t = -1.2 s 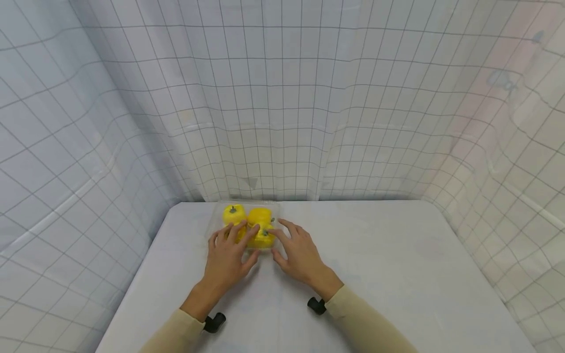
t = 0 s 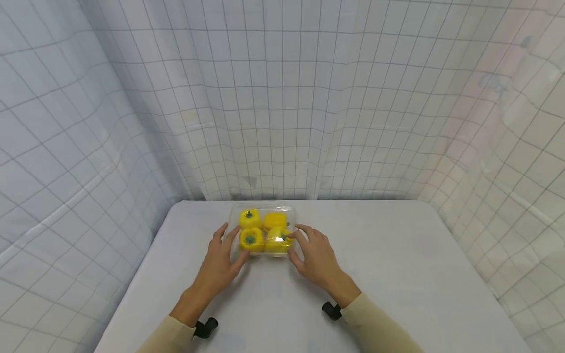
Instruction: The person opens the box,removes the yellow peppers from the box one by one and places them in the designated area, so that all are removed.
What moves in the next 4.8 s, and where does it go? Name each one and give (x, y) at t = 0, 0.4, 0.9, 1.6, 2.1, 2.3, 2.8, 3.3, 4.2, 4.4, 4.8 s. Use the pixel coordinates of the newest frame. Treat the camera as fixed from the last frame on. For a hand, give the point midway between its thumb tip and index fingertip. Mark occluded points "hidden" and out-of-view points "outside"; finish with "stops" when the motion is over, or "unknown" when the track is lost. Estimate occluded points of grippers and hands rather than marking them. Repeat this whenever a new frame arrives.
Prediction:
clear plastic clamshell box: (263, 231) (277, 237) (287, 243) (300, 248) (308, 249) stops
yellow bell pepper: (251, 219) (264, 224) (273, 228) (286, 234) (292, 235) stops
left hand: (235, 239) (248, 244) (256, 251) (267, 257) (270, 258) (268, 257) (265, 262) (262, 265) stops
right hand: (279, 244) (294, 250) (304, 257) (320, 262) (326, 258) (318, 256) (282, 265) (265, 270) (268, 278) (267, 277) (264, 273)

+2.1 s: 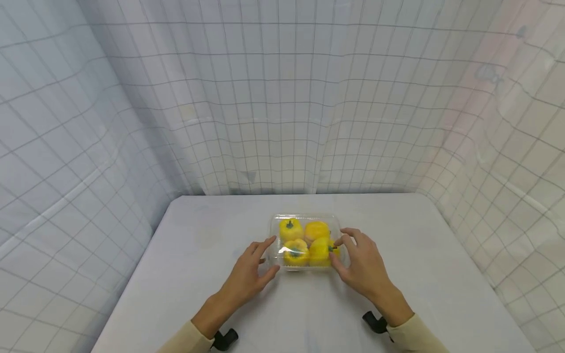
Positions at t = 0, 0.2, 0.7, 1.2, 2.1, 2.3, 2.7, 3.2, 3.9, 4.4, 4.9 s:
left hand: (269, 251) (267, 251) (264, 255) (261, 258) (262, 263) (262, 262) (262, 260) (261, 262) (259, 252) stops
right hand: (324, 251) (316, 248) (281, 258) (264, 263) (266, 271) (265, 270) (263, 266) (263, 264) (265, 263) (276, 257) (294, 255)

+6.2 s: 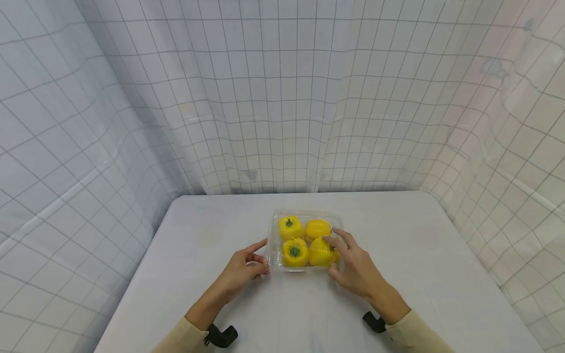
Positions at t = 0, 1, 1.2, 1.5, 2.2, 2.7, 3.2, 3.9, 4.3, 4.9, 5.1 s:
right hand: (321, 250) (327, 245) (327, 244) (328, 240) (333, 223) (334, 212) (332, 206) (329, 203) (327, 206) (323, 213) (322, 216)

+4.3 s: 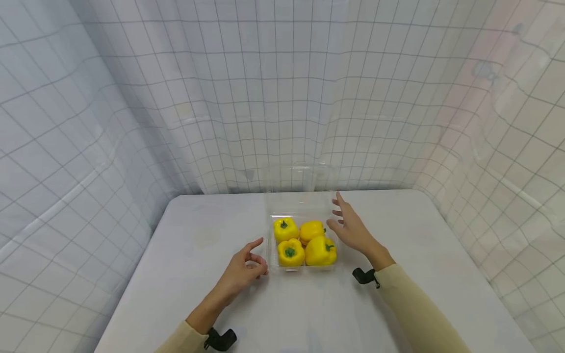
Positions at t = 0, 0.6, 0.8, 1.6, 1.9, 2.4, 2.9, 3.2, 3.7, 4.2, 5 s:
left hand: (256, 251) (256, 252) (257, 251) (259, 251) (263, 250) (267, 246) stops
right hand: (323, 205) (320, 212) (318, 214) (317, 218) (317, 218) (313, 214) (296, 214) (285, 219) (273, 225) (270, 228) (270, 229)

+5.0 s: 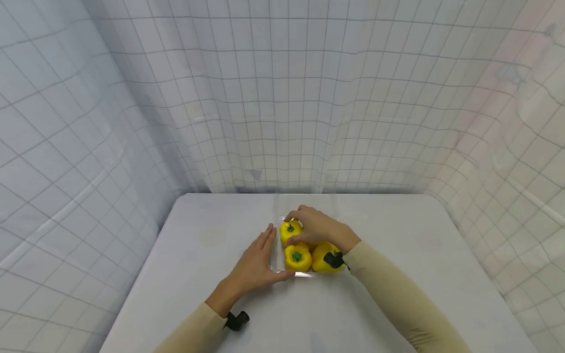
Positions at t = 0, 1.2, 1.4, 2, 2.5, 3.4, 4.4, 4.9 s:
yellow bell pepper: (291, 231) (293, 229) (294, 228) (299, 221) (309, 220) (328, 217) (351, 216) (359, 217)
right hand: (277, 233) (279, 230) (280, 228) (286, 221) (296, 220) (315, 216) (338, 214) (347, 215)

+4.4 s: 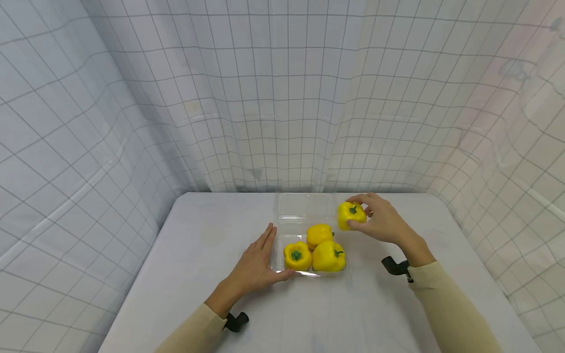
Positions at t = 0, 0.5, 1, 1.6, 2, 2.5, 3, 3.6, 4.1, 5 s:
yellow bell pepper: (351, 216) (360, 217) (363, 222) (364, 227) stops
right hand: (339, 213) (347, 214) (350, 219) (351, 224) (350, 225) (348, 225) (348, 220) (346, 220) (336, 225) (319, 250)

